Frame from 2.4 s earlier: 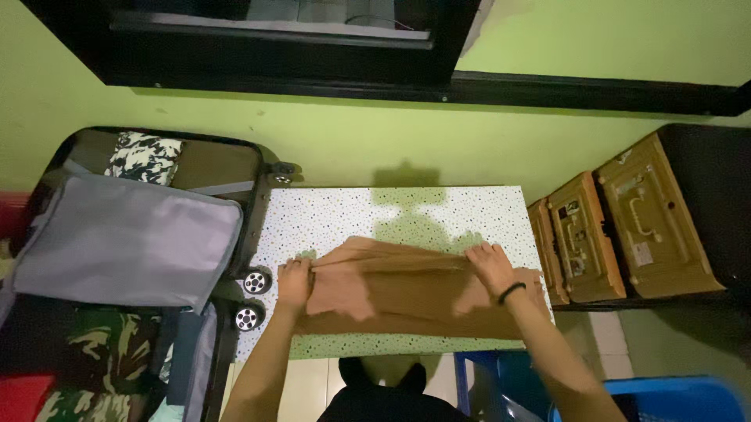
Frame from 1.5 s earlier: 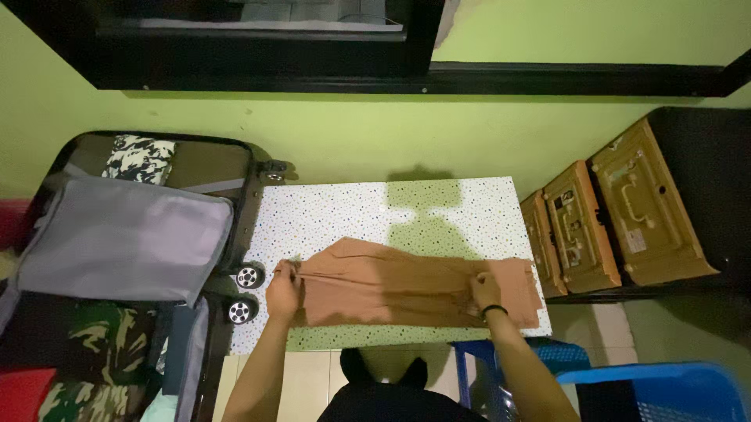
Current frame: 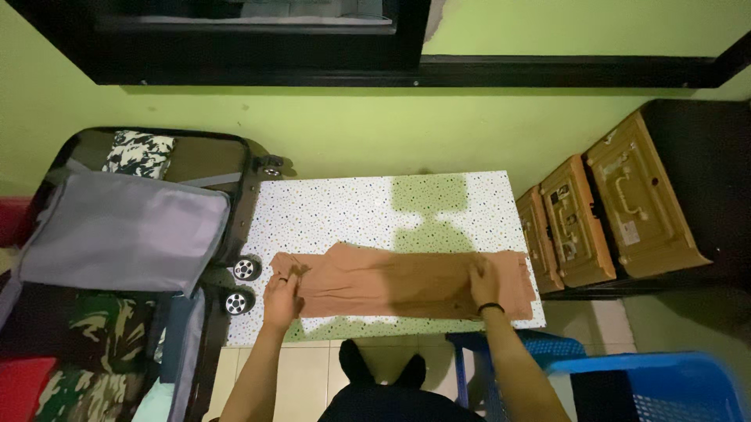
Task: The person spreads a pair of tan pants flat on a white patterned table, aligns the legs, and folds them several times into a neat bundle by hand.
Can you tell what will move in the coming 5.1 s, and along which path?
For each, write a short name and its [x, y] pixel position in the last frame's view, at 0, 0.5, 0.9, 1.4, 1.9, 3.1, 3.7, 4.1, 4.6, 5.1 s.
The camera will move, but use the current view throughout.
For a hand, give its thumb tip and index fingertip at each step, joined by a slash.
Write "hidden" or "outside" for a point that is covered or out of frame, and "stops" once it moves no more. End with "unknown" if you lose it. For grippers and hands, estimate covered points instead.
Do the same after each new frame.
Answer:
left hand: [300, 301]/[298, 278] [302, 305]/[307, 285] [326, 301]/[318, 285] [366, 300]/[351, 261] [345, 296]/[326, 261] [305, 291]/[270, 279] [287, 273]/[286, 282] [294, 271]/[295, 274] [299, 276]/[295, 275] [302, 270]/[302, 263]
right hand: [468, 259]/[477, 251] [485, 269]/[494, 258] [462, 277]/[474, 260] [429, 300]/[444, 266] [456, 290]/[478, 263] [461, 265]/[480, 248] [382, 256]/[386, 246] [349, 258]/[346, 265] [339, 263]/[339, 268] [340, 284]/[338, 259]

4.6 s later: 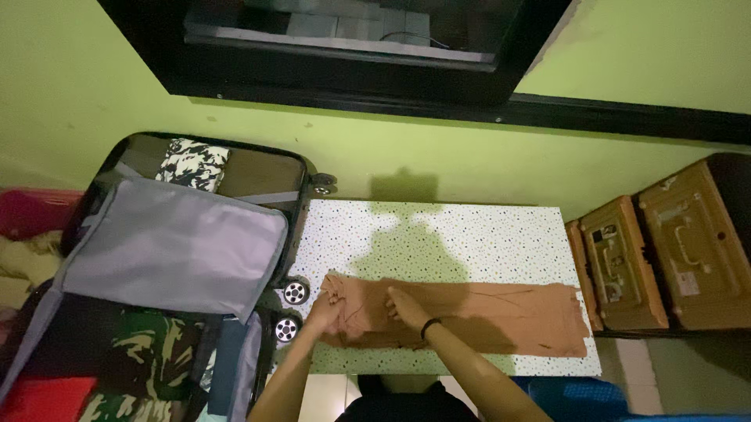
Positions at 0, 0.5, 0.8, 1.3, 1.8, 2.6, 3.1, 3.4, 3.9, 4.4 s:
tan pants: [452, 315] [451, 314] [455, 315] [459, 313] [477, 314] [486, 314] [488, 311] [486, 310] [490, 310] [484, 311]
left hand: [346, 297]/[340, 295] [350, 292]/[349, 284] [357, 290]/[352, 286] [372, 288]/[367, 282] [403, 290]/[397, 280] [430, 292]/[434, 285] [430, 311]/[424, 295] [435, 316]/[425, 280] [429, 309]/[426, 285] [427, 302]/[422, 280]
right hand: [389, 288]/[384, 292] [387, 309]/[386, 283] [390, 322]/[387, 292] [399, 319]/[392, 299] [426, 286]/[403, 290] [440, 296]/[430, 297] [448, 299]/[446, 297] [464, 294]/[464, 293] [434, 300]/[431, 278] [432, 306]/[437, 277]

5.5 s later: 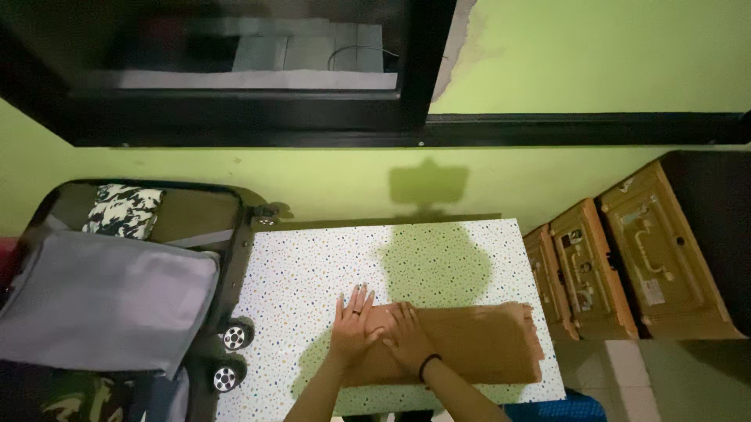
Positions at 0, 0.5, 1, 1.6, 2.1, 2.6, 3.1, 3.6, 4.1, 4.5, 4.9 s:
tan pants: [440, 343] [438, 346] [439, 346] [438, 346] [408, 340] [388, 340] [400, 341] [415, 340] [419, 335] stops
left hand: [383, 330]/[371, 295] [376, 353]/[368, 323] [361, 348]/[345, 323] [362, 342]/[358, 334] [331, 333]/[330, 319] [313, 331]/[306, 324] [340, 329]/[328, 322] [372, 333]/[375, 314] [397, 346]/[396, 311] [404, 354]/[401, 313] [399, 340]/[399, 316]
right hand: [384, 341]/[389, 310] [384, 341]/[389, 309] [394, 349]/[400, 317] [413, 356]/[416, 327] [388, 351]/[387, 323] [366, 355]/[362, 328] [370, 327]/[361, 321] [403, 318]/[381, 318] [415, 326]/[415, 324] [419, 330]/[432, 310] [399, 332]/[404, 304]

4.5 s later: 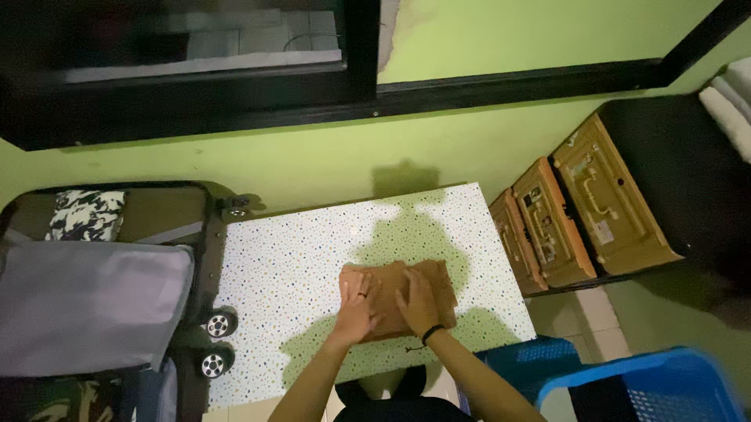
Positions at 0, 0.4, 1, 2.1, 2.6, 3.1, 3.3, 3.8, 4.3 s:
left hand: [384, 316]/[377, 279] [379, 307]/[377, 284] [374, 288]/[369, 273] [366, 280]/[355, 271] [366, 291]/[351, 277] [362, 306]/[343, 303] [366, 311]/[347, 309] [373, 319]/[370, 328] [352, 292]/[364, 320]
right hand: [396, 292]/[407, 272] [378, 298]/[380, 272] [381, 299]/[380, 273] [381, 299]/[380, 272] [380, 303]/[376, 276] [400, 307]/[386, 287] [420, 315]/[401, 296] [424, 331]/[406, 301] [407, 303]/[409, 295]

